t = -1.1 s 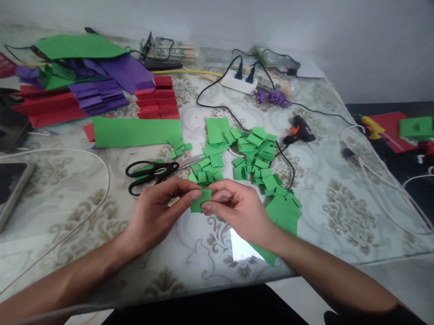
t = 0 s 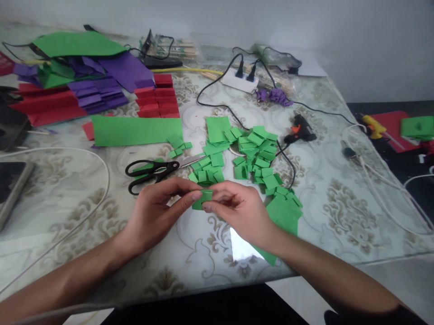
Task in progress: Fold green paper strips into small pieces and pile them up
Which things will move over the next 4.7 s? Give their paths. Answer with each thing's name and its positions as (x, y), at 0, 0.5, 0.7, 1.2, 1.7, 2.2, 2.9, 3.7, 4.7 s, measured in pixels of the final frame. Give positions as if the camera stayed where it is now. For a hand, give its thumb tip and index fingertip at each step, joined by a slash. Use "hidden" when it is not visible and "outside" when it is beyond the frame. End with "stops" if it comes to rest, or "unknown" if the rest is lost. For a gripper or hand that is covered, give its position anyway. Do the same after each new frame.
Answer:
right hand: (200, 206)/(206, 194) (205, 196)/(206, 196) stops

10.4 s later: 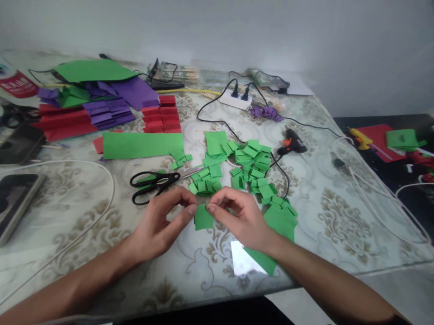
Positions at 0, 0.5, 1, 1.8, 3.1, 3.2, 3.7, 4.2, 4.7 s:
folded green paper strip: (203, 217) (202, 219) (201, 217) (205, 210) (204, 201) (204, 196) (202, 190) (200, 188) (203, 198)
left hand: (195, 205)/(195, 211) (197, 206)/(196, 212) (196, 204)/(195, 211) (194, 198)/(196, 202) (192, 192)/(191, 190) (189, 188)/(188, 186) (185, 179)/(184, 181) (181, 176)/(181, 178) (199, 195)/(197, 194)
right hand: (206, 206)/(210, 210) (204, 210)/(207, 211) (204, 208)/(207, 210) (210, 191)/(207, 203) (207, 208)/(207, 187) (210, 199)/(209, 184) (215, 189)/(214, 180) (216, 189)/(214, 179) (213, 198)/(206, 183)

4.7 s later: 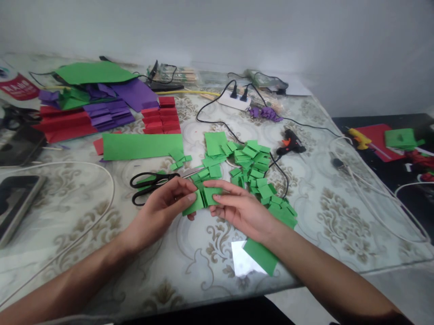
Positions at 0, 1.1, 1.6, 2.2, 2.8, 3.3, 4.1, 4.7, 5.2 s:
folded green paper strip: (202, 199) (203, 210) (202, 207) (201, 205) (203, 203) (204, 203) (206, 203) (203, 207) (205, 215)
left hand: (199, 195)/(197, 194) (201, 200)/(199, 203) (198, 197)/(195, 196) (195, 205)/(197, 198) (200, 201)/(192, 203) (198, 200)/(192, 203) (201, 204)/(203, 197) (198, 203)/(200, 198) (201, 207)/(203, 201)
right hand: (212, 198)/(205, 183) (207, 200)/(210, 199) (212, 201)/(204, 203) (209, 204)/(204, 199) (204, 202)/(214, 202) (205, 201)/(216, 203) (210, 200)/(210, 198) (208, 202)/(208, 198) (206, 205)/(206, 200)

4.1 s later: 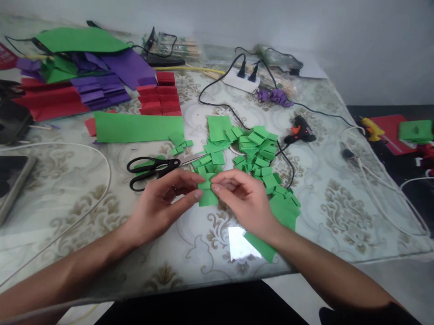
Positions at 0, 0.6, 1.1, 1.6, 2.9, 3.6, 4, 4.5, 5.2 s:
folded green paper strip: (207, 190) (204, 195) (207, 202) (205, 204) (207, 207) (205, 209) (205, 210) (204, 208) (205, 205)
left hand: (202, 192)/(204, 184) (200, 191)/(201, 186) (202, 194)/(204, 188) (200, 194)/(203, 191) (201, 197)/(202, 192) (199, 198)/(204, 193) (200, 197)/(202, 195) (199, 194)/(200, 194) (197, 191)/(196, 192)
right hand: (212, 187)/(213, 186) (209, 190)/(210, 186) (208, 192)/(208, 187) (206, 195)/(207, 188) (210, 193)/(208, 193) (207, 194)/(212, 195) (207, 195)/(212, 196) (208, 194)/(208, 194) (209, 191)/(214, 192)

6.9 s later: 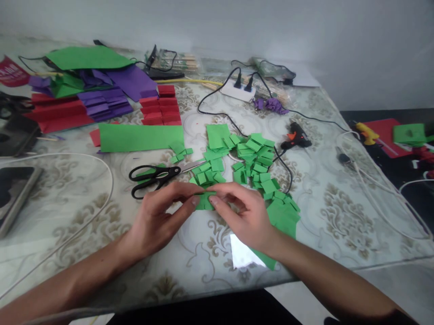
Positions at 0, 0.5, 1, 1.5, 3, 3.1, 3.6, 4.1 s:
left hand: (194, 200)/(201, 195) (191, 201)/(206, 203) (196, 205)/(200, 189) (198, 197)/(199, 193) (202, 199)/(202, 198) stops

